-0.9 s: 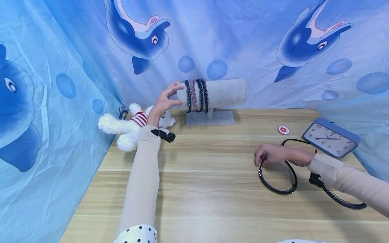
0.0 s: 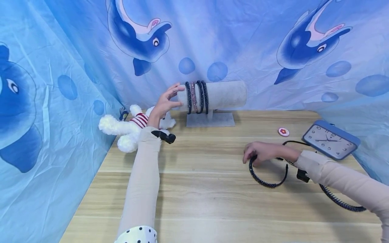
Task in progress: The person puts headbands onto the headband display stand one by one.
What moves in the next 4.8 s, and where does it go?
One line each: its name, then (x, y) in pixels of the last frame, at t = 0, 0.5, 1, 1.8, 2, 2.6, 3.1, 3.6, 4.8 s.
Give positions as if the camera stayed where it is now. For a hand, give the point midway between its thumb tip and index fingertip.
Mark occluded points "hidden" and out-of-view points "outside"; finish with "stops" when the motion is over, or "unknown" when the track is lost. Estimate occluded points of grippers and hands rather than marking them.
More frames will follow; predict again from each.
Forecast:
black beaded headband: (269, 171) (269, 169) (271, 163) (266, 135) (265, 128) (263, 107) (258, 98) (254, 95) (245, 95)
right hand: (248, 165) (252, 160) (263, 147) (272, 122) (273, 115) (270, 98) (263, 89) (256, 86) (244, 86)

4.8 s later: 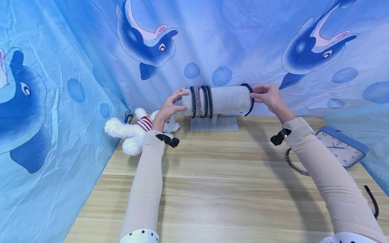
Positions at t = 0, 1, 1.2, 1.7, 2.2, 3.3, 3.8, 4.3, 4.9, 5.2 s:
black beaded headband: (250, 99) (247, 100) (248, 99) (247, 99) (244, 100) (230, 100) (225, 100) (219, 101) (216, 101) (216, 101)
right hand: (249, 91) (249, 90) (249, 89) (246, 91) (244, 91) (229, 92) (224, 92) (218, 93) stops

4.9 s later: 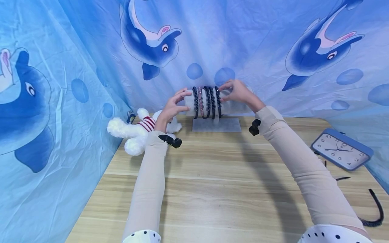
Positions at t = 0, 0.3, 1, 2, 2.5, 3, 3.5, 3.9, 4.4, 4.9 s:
pink beaded headband: (302, 166) (302, 166) (302, 166) (307, 162) (306, 162) (300, 161) (293, 158) (291, 161) (292, 162) (289, 161)
right hand: (217, 94) (218, 94) (248, 119) (288, 159) (288, 160) (280, 156) (276, 150) (275, 149) (280, 149) (287, 146)

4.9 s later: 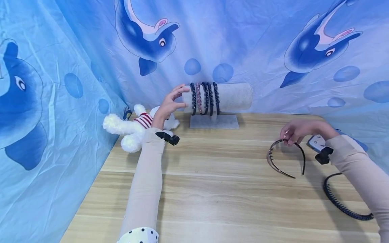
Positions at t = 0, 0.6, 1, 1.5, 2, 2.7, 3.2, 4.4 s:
pink beaded headband: (287, 158) (282, 148) (277, 134) (271, 116) (266, 101) (261, 96) (257, 95) (250, 97)
right hand: (284, 143) (287, 133) (285, 123) (280, 106) (274, 94) (265, 88) (258, 87) (249, 89)

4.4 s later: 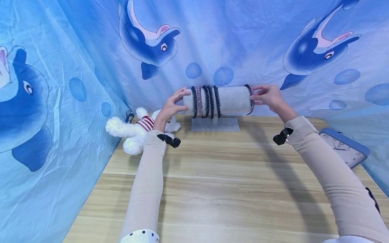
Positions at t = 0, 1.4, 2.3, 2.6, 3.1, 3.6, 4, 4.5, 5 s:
pink beaded headband: (250, 99) (250, 100) (246, 100) (242, 100) (239, 100) (237, 101) (234, 101) (229, 101) (225, 101)
right hand: (249, 92) (250, 91) (245, 92) (241, 92) (239, 92) (236, 91) (233, 92) (228, 92) (223, 92)

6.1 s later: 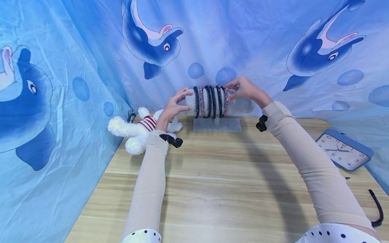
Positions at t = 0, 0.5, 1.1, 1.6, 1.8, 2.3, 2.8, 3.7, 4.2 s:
black toothed headband: (376, 208) (376, 208) (376, 208) (376, 208) (376, 208) (346, 196) (325, 189) (306, 183) (289, 179)
right hand: (224, 92) (226, 94) (260, 123) (298, 160) (310, 171) (331, 186) (311, 174) (289, 175) (275, 168)

